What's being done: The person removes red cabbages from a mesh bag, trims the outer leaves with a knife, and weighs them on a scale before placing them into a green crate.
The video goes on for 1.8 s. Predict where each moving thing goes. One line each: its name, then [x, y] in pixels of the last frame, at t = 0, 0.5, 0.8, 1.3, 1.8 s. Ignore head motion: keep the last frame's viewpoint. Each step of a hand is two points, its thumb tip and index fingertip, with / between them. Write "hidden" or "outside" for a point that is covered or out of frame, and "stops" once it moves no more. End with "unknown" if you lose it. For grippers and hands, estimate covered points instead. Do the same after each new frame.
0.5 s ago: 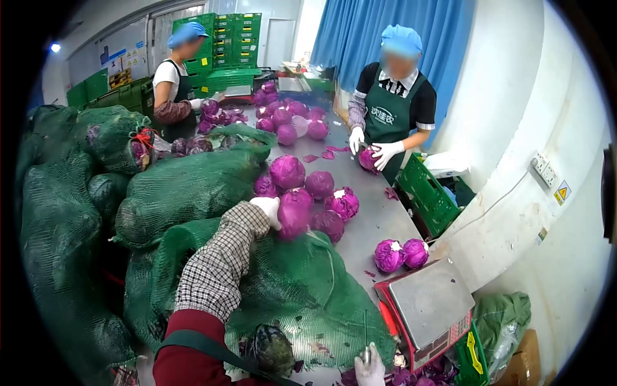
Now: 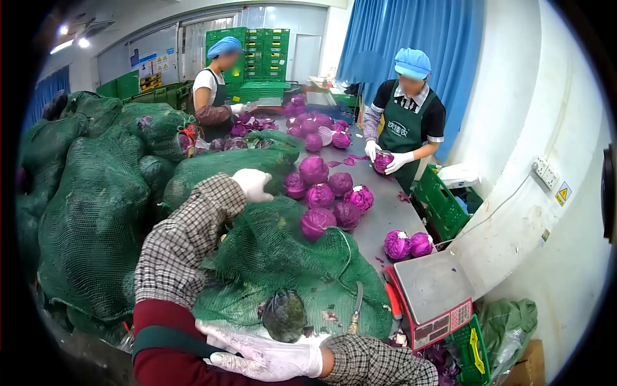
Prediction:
left hand: [270, 201]/[268, 178] [384, 345]/[402, 329] [316, 327]/[333, 310] [260, 337]/[267, 315] [262, 343]/[261, 319]
right hand: [216, 361]/[200, 320] outside/[217, 380] outside outside outside

